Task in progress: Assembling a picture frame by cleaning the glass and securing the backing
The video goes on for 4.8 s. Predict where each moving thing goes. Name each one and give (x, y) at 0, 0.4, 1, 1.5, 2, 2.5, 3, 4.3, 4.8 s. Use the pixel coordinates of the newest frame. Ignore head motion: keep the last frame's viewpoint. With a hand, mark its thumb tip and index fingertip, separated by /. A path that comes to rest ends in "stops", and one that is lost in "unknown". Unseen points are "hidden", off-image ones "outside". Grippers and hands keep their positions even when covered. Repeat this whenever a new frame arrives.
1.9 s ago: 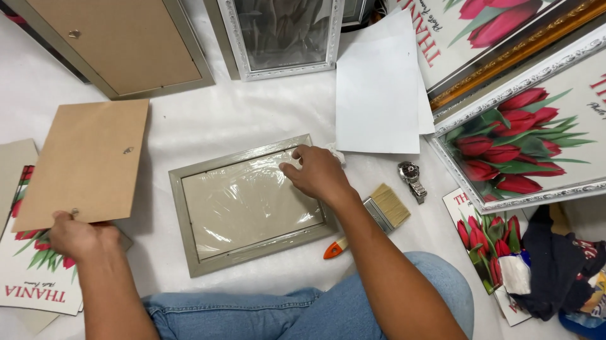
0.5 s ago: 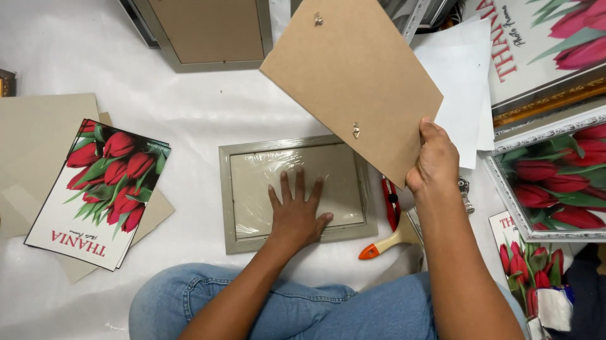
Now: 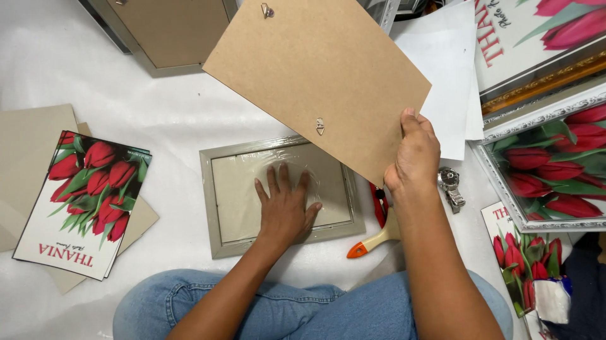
brown backing board with metal hangers: (318, 77) (305, 84) (294, 89) (294, 93) (290, 106) (278, 186) (290, 207) stops
left hand: (319, 205)/(306, 175) (333, 198)/(316, 166) (338, 185)/(301, 162) (337, 183)/(298, 170) (293, 163)/(264, 138) (196, 184)/(201, 185) (215, 205)/(215, 200) (230, 203)/(222, 196) (231, 204)/(219, 197)
right hand: (414, 111)/(410, 114) (405, 114)/(401, 118) (402, 113)/(397, 115) (402, 112)/(395, 113) (393, 115)/(387, 116) (336, 160)/(345, 137) (348, 201)/(357, 173) (340, 191)/(350, 172) (343, 195)/(349, 177)

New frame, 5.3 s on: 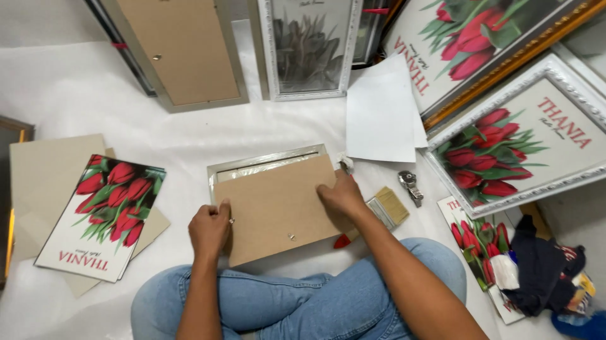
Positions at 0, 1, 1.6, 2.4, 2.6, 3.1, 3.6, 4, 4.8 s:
brown backing board with metal hangers: (280, 207) (282, 214) (284, 234) (284, 229) stops
left hand: (227, 204)/(219, 213) (255, 197)/(252, 196) (217, 220)/(217, 218) (214, 226)/(220, 222) (217, 223)/(221, 220) (293, 270)/(294, 224) (293, 252)/(298, 222) (294, 267)/(298, 223) (298, 271)/(296, 224)
right hand: (317, 190)/(330, 178) (326, 176)/(330, 175) (331, 210)/(335, 204) (326, 203)/(331, 195) (326, 202)/(332, 194) (335, 200)/(338, 196) (336, 201)/(336, 195) (336, 202)/(339, 192) (336, 200)/(333, 199)

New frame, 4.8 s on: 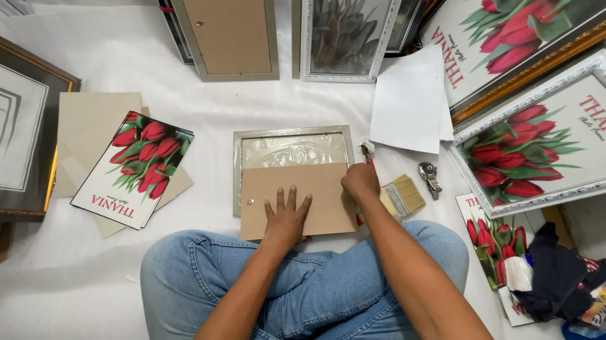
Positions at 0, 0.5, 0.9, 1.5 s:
left hand: (305, 241)/(309, 197) (310, 240)/(308, 193) (304, 242)/(305, 194) (293, 237)/(304, 199)
right hand: (351, 180)/(347, 179) (348, 177)/(351, 179) (350, 185)/(347, 179) (292, 147)/(293, 128)

